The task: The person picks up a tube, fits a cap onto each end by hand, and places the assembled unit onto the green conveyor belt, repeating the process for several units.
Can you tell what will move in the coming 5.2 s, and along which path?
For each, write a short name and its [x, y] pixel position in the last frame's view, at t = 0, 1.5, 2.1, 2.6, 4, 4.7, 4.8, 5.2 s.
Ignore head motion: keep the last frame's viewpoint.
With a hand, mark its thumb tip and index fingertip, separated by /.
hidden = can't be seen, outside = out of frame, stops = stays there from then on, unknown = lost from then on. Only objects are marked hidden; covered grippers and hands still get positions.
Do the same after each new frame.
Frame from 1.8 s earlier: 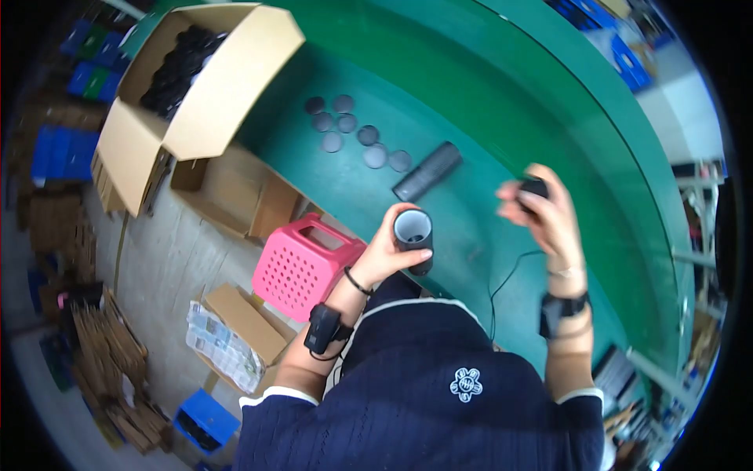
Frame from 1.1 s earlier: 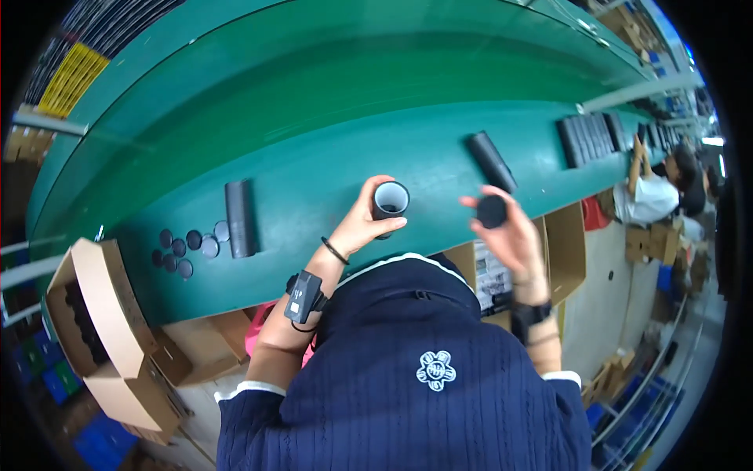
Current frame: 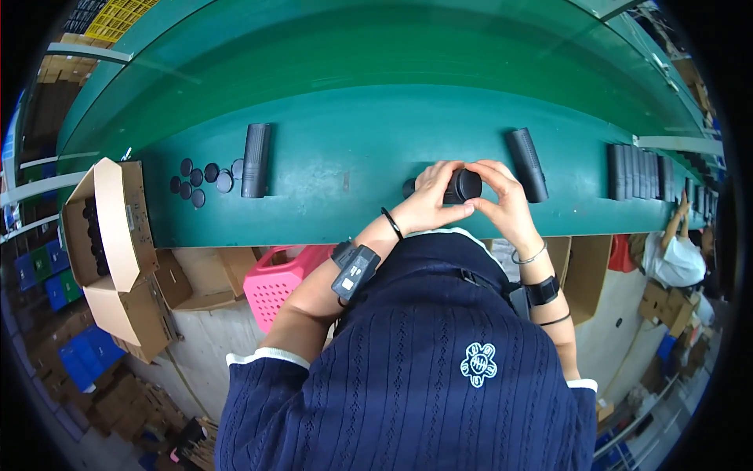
black tube: [438, 187] [433, 192] [423, 189] [512, 173] [607, 171] stops
round black cap: [468, 185] [450, 198] [427, 188] hidden hidden hidden hidden hidden
black tube: [527, 165] [527, 165] [527, 165] [527, 165] [495, 173] [471, 182] [469, 181] [460, 186]
round black cap: hidden hidden hidden hidden [519, 168] [514, 186] [513, 187] [510, 191]
left hand: [471, 210]/[463, 165] [456, 209]/[449, 163] [443, 202]/[437, 152] [475, 137]/[473, 132] [519, 191]/[516, 150] [509, 204]/[506, 173] [508, 205]/[505, 175] [496, 207]/[496, 180]
right hand: [468, 205]/[467, 169] [458, 190]/[447, 175] [438, 174]/[427, 172] [509, 216]/[528, 178] [526, 182]/[520, 149] [519, 194]/[511, 171] [517, 195]/[510, 173] [508, 198]/[502, 179]

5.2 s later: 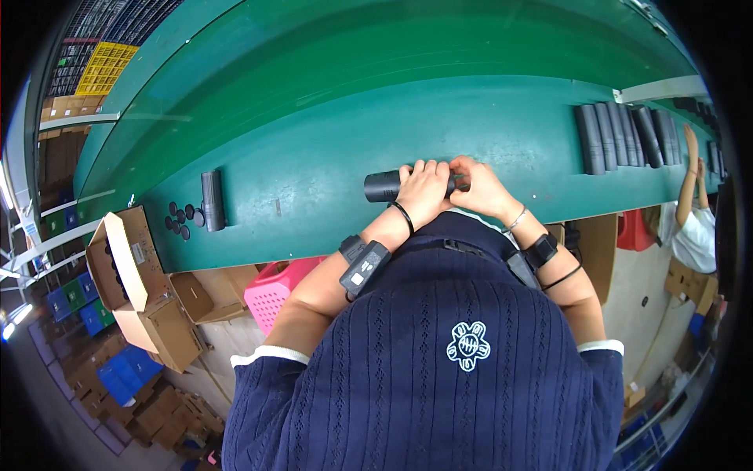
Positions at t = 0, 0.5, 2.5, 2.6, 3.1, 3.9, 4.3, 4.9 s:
black tube: [408, 185] [395, 175] [312, 239] [319, 234] [390, 183] [381, 193] [376, 194] [375, 196]
round black cap: [461, 181] [464, 139] [305, 190] [315, 187] [392, 182] [398, 186] stops
left hand: [450, 202]/[445, 172] [420, 186]/[397, 151] [317, 258]/[309, 196] [326, 251]/[319, 190] [399, 212]/[394, 161] [415, 203]/[403, 162] [411, 202]/[401, 164] [409, 203]/[400, 166]
right hand: [458, 190]/[451, 170] [465, 139]/[450, 122] [307, 169]/[290, 181] [319, 166]/[301, 173] [411, 202]/[387, 155] [413, 207]/[391, 173] stops

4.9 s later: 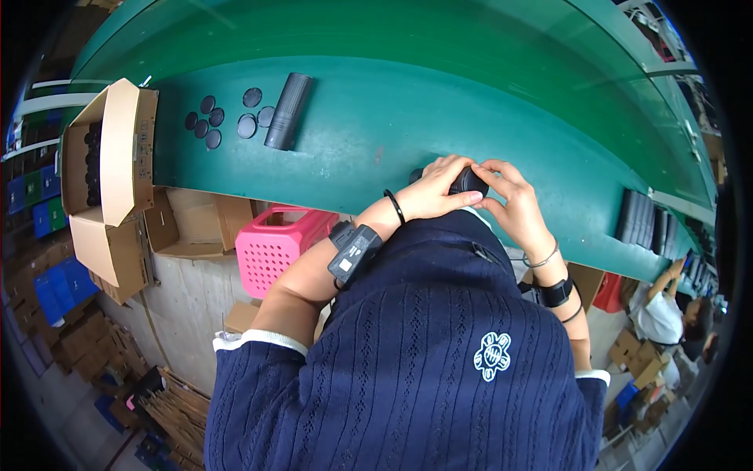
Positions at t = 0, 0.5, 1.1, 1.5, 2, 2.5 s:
round black cap: [474, 183] [470, 183] [466, 183] [464, 183] [458, 186] [443, 182]
left hand: [477, 199]/[475, 166] [475, 200]/[474, 168] [474, 201]/[472, 169] [470, 199]/[469, 167] [466, 199]/[464, 163] [459, 199]/[458, 150]
right hand: [479, 202]/[477, 169] [478, 205]/[472, 171] [474, 203]/[467, 168] [471, 202]/[466, 169] [466, 191]/[460, 166] [447, 176]/[442, 169]

